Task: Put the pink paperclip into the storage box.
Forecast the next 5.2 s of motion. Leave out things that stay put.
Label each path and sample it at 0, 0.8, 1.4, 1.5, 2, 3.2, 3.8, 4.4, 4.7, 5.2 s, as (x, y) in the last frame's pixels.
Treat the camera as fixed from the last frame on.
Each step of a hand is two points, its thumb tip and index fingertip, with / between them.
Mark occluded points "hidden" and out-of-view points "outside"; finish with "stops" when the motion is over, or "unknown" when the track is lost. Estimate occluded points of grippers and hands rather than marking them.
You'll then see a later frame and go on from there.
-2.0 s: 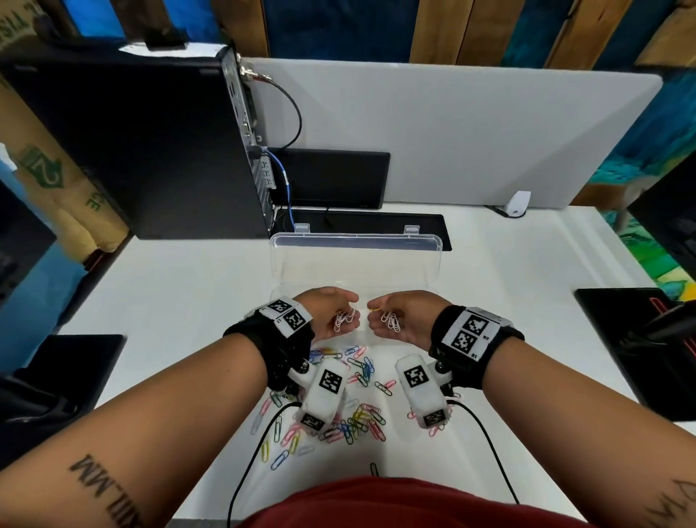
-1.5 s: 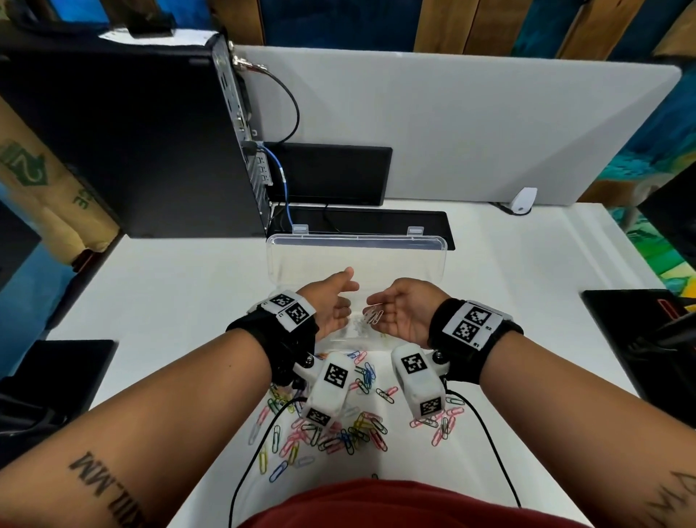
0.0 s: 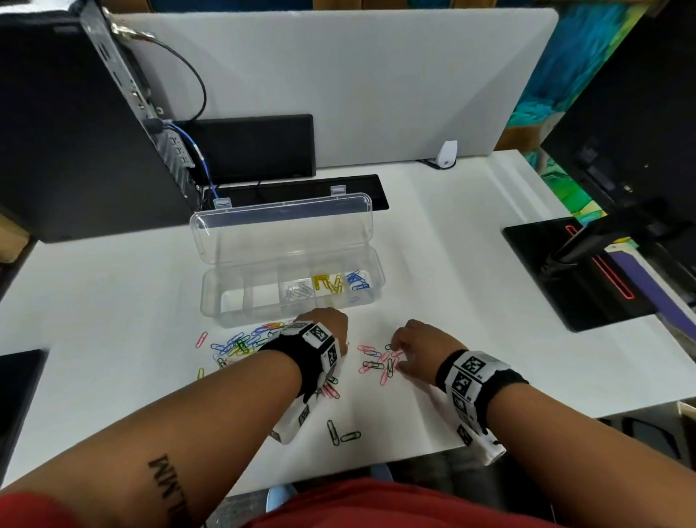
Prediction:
bunch of pink paperclips: (380, 363) (380, 363) (380, 363) (380, 363) (400, 329) (383, 360) (376, 347) (369, 333) (365, 325) (369, 330)
left hand: (344, 342)/(338, 338) (368, 344)/(367, 336) (361, 349)/(363, 346) (359, 342)/(364, 340) (344, 315)/(348, 320) (354, 358)/(351, 356) (342, 357)/(342, 347) (327, 340)/(331, 347) (311, 345)/(314, 350) (327, 394)/(342, 382)
right hand: (394, 361)/(390, 345) (385, 356)/(381, 351) (389, 358)/(390, 357) (391, 357)/(395, 356) (400, 330)/(389, 329) (383, 371)/(376, 352) (379, 364)/(378, 357) (361, 351)/(369, 350) (365, 316)/(367, 318) (368, 325)/(362, 321)

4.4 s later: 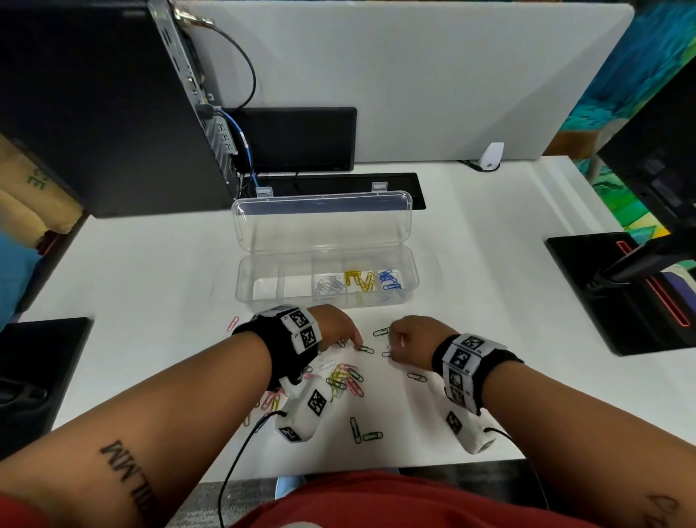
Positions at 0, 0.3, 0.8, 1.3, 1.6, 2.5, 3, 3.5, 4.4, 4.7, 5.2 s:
bunch of pink paperclips: (402, 335) (400, 327) (405, 331) (415, 333) (421, 336) hidden hidden hidden hidden hidden hidden
left hand: (355, 337)/(358, 345) (339, 340)/(342, 346) (352, 391)/(367, 381) (365, 374)/(364, 374) (368, 357)/(366, 354) (298, 330)/(304, 324) (297, 339)/(289, 342) (312, 382)/(315, 366) (303, 367)/(307, 366) (314, 372)/(317, 359) (310, 372)/(309, 373)
right hand: (388, 352)/(397, 352) (395, 317)/(398, 320) (399, 326)/(393, 322) (412, 331)/(402, 325) (416, 328)/(410, 324) (349, 322)/(350, 325) (335, 343)/(331, 344) (362, 316)/(365, 324) (360, 354)/(363, 358) (359, 355)/(362, 358) (360, 352)/(357, 356)

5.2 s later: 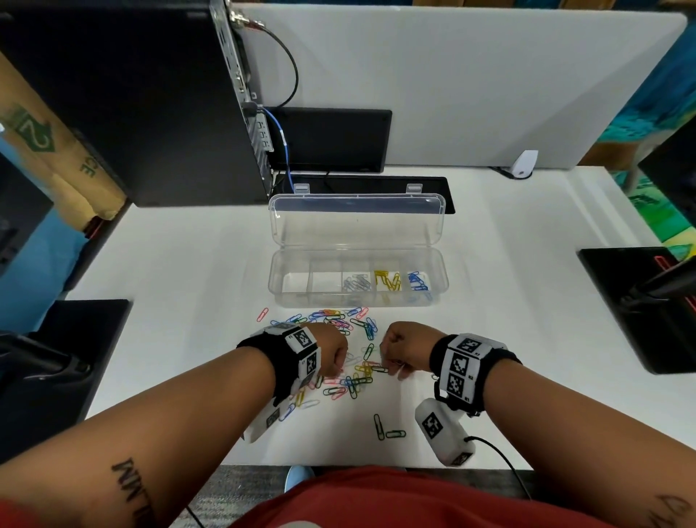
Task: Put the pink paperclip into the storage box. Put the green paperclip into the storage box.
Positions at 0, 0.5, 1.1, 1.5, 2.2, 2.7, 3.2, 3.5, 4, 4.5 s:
bunch of pink paperclips: hidden hidden (312, 286) (314, 270) (329, 282) stops
bunch of pink paperclips: hidden hidden (368, 290) (346, 268) hidden hidden hidden hidden hidden hidden
left hand: (336, 366)/(336, 367) (335, 344)/(333, 338) (315, 257)/(329, 272) (307, 227)/(330, 250) (345, 256)/(349, 255) (379, 356)/(379, 344) (385, 361)/(385, 358) (383, 347)/(384, 349) (386, 352)/(392, 335) (384, 353)/(389, 353)
right hand: (386, 351)/(383, 354) (374, 344)/(381, 353) (375, 275)/(350, 278) (353, 254)/(337, 256) (382, 277)/(371, 273) (444, 363)/(438, 339) (441, 363)/(435, 365) (436, 375)/(441, 369) (439, 369)/(430, 361) (446, 350)/(438, 348)

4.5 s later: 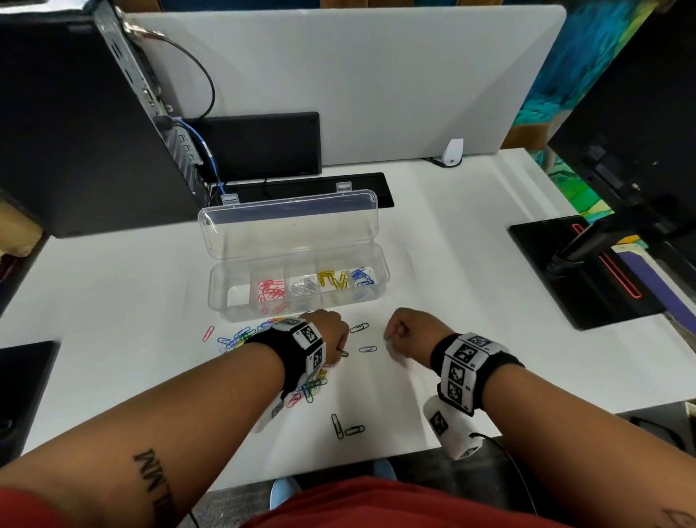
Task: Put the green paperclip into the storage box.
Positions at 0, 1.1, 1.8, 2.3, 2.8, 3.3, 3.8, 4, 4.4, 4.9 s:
bunch of green paperclips: hidden hidden hidden hidden hidden hidden (256, 325) (233, 305) (211, 282) (238, 294)
bunch of green paperclips: hidden hidden hidden hidden (342, 426) (342, 401) (324, 330) (316, 300) (255, 270) (236, 289)
left hand: (337, 352)/(341, 351) (301, 336)/(295, 342) (319, 349)/(320, 351) (312, 341)/(313, 345) (305, 346)/(299, 347) (294, 338)/(287, 339) (253, 318)/(277, 312) (225, 299)/(242, 296) (199, 252)/(218, 265) (214, 242)/(233, 259)
right hand: (396, 339)/(387, 339) (359, 332)/(359, 326) (366, 345)/(357, 352) (355, 420)/(327, 405) (347, 425)/(335, 416) (338, 405)/(334, 400) (323, 326)/(324, 331) (302, 291)/(293, 289) (253, 259)/(231, 266) (250, 264)/(234, 266)

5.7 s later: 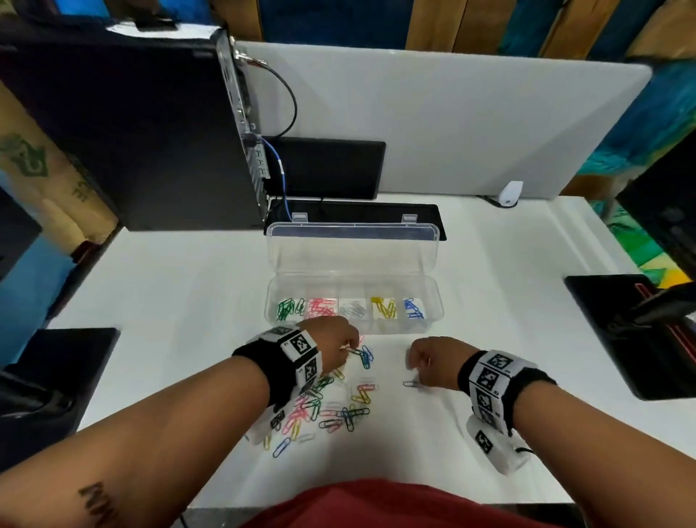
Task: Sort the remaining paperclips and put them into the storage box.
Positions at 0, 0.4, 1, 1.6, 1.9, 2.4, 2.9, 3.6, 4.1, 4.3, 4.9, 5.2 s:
blue paperclip: (411, 383) (411, 383) (408, 382) hidden hidden hidden hidden hidden (399, 366) hidden hidden hidden
left hand: (347, 343)/(359, 339) (362, 354)/(372, 351) (364, 355)/(361, 357) (349, 348)/(359, 351) (333, 372)/(344, 372) (342, 413)/(345, 402) (335, 408)/(341, 395) (346, 412)/(348, 408) (317, 373)/(325, 372) (284, 376)/(302, 386) (260, 360)/(266, 350) (266, 346)/(275, 338)
right hand: (418, 375)/(410, 372) (409, 387)/(405, 373) (407, 380)/(407, 378) (410, 376)/(405, 375) (396, 358)/(386, 366) (364, 375)/(362, 369) (376, 380)/(378, 376) (395, 358)/(377, 355) (393, 359)/(386, 365) (373, 356)/(366, 360) (363, 352)/(350, 344) (365, 347)/(361, 344)

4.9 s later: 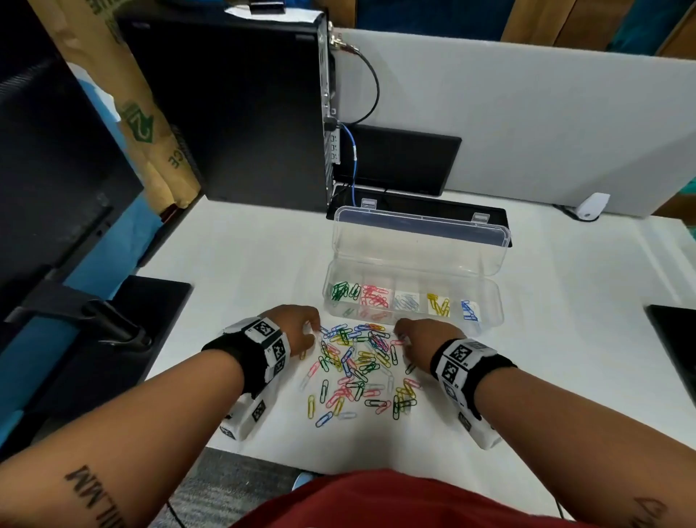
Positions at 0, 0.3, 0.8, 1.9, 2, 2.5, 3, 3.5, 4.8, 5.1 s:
left hand: (313, 335)/(318, 327) (319, 323)/(327, 317) (318, 330)/(318, 329) (331, 324)/(310, 331) (327, 330)/(309, 328) (329, 332)/(324, 325) (330, 335)/(330, 334) (318, 335)/(310, 330) (320, 418)/(317, 417) (312, 408)/(309, 412)
right hand: (413, 345)/(399, 335) (415, 340)/(410, 338) (408, 360)/(417, 359) (413, 367)/(415, 359) (410, 365)/(408, 356) (408, 366)/(408, 361) (412, 359)/(408, 351) (415, 369)/(423, 367) (355, 370)/(351, 353) (345, 373)/(349, 353)

